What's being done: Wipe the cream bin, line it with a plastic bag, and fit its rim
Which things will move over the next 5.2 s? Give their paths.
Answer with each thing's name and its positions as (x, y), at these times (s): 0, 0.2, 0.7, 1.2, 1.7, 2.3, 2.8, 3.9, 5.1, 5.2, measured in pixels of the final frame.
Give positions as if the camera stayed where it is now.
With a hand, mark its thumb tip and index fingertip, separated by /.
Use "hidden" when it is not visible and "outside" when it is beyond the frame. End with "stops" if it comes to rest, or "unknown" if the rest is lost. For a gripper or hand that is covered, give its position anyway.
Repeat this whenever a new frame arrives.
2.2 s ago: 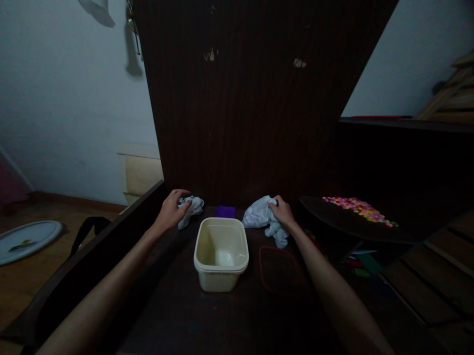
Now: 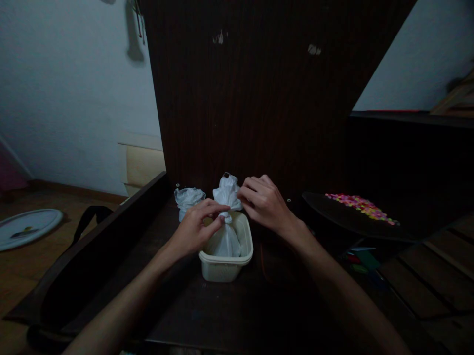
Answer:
left hand: (224, 216)/(230, 214) (223, 214)/(227, 213) (224, 211)/(219, 203) (225, 212)/(213, 203) (226, 212)/(214, 202) (225, 210)/(210, 202) (222, 210)/(208, 203) (216, 205)/(206, 198) stops
right hand: (242, 196)/(239, 202) (229, 217)/(230, 219) (231, 218)/(231, 222) (233, 222)/(232, 220) (226, 222)/(231, 220) (226, 224)/(226, 220) (225, 227)/(228, 221) (229, 232)/(236, 228) (228, 226)/(224, 227) (233, 227)/(227, 230)

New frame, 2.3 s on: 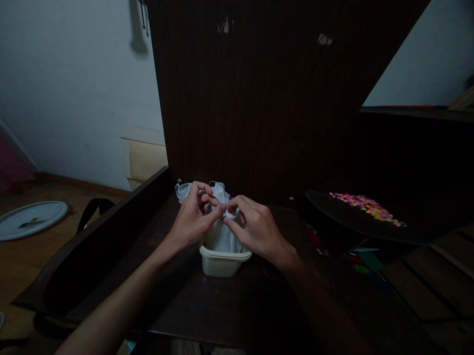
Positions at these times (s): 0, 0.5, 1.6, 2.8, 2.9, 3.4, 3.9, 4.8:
large white plastic bag: (223, 226) (223, 225) (224, 222) (222, 227) (224, 226) (223, 226) (225, 225) (237, 186)
left hand: (227, 206)/(212, 197) (224, 205)/(210, 197) (218, 201)/(208, 193) (223, 203)/(213, 192) (219, 201)/(211, 192) (221, 201)/(211, 191) (213, 197)/(204, 190) (233, 209)/(234, 189)
right hand: (228, 219)/(228, 216) (226, 222)/(230, 216) (230, 228)/(238, 223) (230, 222)/(225, 223) (234, 222)/(229, 226) (222, 225)/(224, 218) (242, 219)/(241, 226) (261, 151)/(256, 155)

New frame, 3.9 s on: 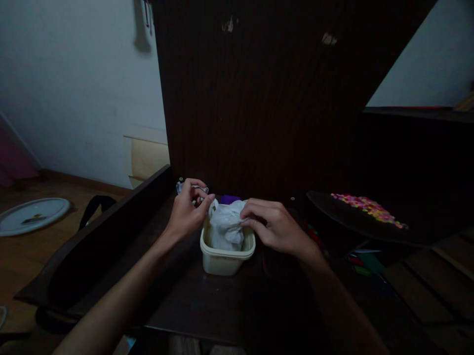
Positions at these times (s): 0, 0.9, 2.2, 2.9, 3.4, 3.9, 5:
large white plastic bag: (226, 223) (239, 185) (225, 202) (226, 191) (223, 192) (225, 200) (226, 237)
left hand: (215, 196)/(206, 189) (234, 207)/(235, 187) (214, 183)/(207, 163) (197, 167)/(182, 147) (217, 175)/(204, 142) (241, 193)/(228, 149) (186, 265)/(186, 273)
right hand: (244, 217)/(242, 224) (263, 150)/(258, 154) (246, 177)/(252, 169) (265, 181)/(267, 172) (243, 182)/(238, 163) (228, 193)/(219, 165) (253, 234)/(250, 233)

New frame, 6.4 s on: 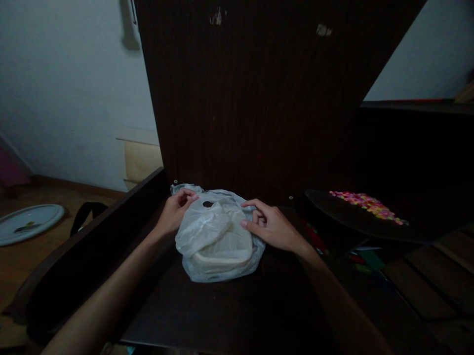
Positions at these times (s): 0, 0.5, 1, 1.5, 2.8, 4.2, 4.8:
large white plastic bag: (220, 235) (220, 242) (221, 244) (220, 242) (220, 242) (223, 246) (224, 246)
left hand: (201, 197)/(196, 199) (202, 201)/(199, 205) (194, 226)/(190, 232) (183, 204)/(180, 208) (190, 259)/(185, 236) (205, 209)/(206, 217) (194, 215)/(185, 225)
right hand: (241, 223)/(239, 211) (252, 234)/(246, 228) (246, 232)/(250, 228) (256, 247)/(255, 243) (245, 279)/(246, 286) (243, 214)/(247, 217) (260, 216)/(262, 222)

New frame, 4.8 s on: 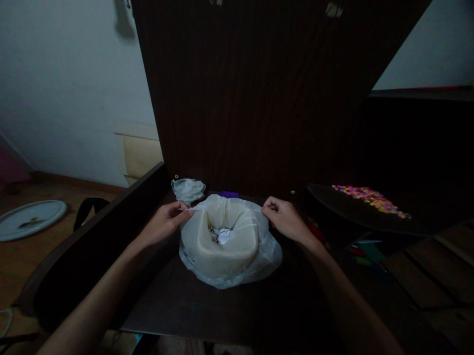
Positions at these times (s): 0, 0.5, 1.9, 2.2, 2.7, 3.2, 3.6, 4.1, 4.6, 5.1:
left hand: (196, 210)/(187, 220) (202, 249)/(198, 244) (214, 223)/(214, 202) (212, 227)/(213, 202) (212, 232)/(212, 197) (206, 277)/(203, 214) (191, 250)/(198, 250) (190, 246)/(191, 223) (200, 245)/(194, 226) (195, 230)/(201, 231)
right hand: (262, 210)/(264, 216) (247, 233)/(259, 247) (228, 255)/(217, 244) (221, 249)/(213, 236) (222, 210)/(216, 203) unknown

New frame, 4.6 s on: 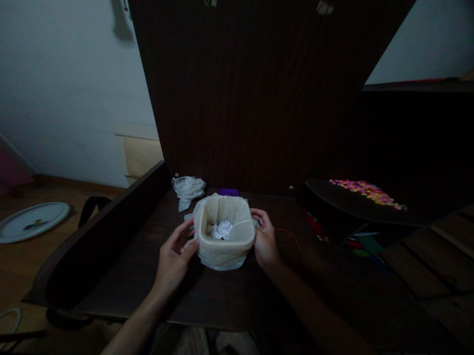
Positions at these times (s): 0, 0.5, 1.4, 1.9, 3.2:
left hand: (201, 237)/(195, 220) (196, 223)/(202, 225) (204, 234)/(200, 208) (193, 224)/(200, 219) (195, 238)/(196, 234)
right hand: (245, 220)/(249, 211) (255, 213)/(247, 216) (243, 226)/(238, 206) (251, 227)/(242, 207) (249, 232)/(250, 233)

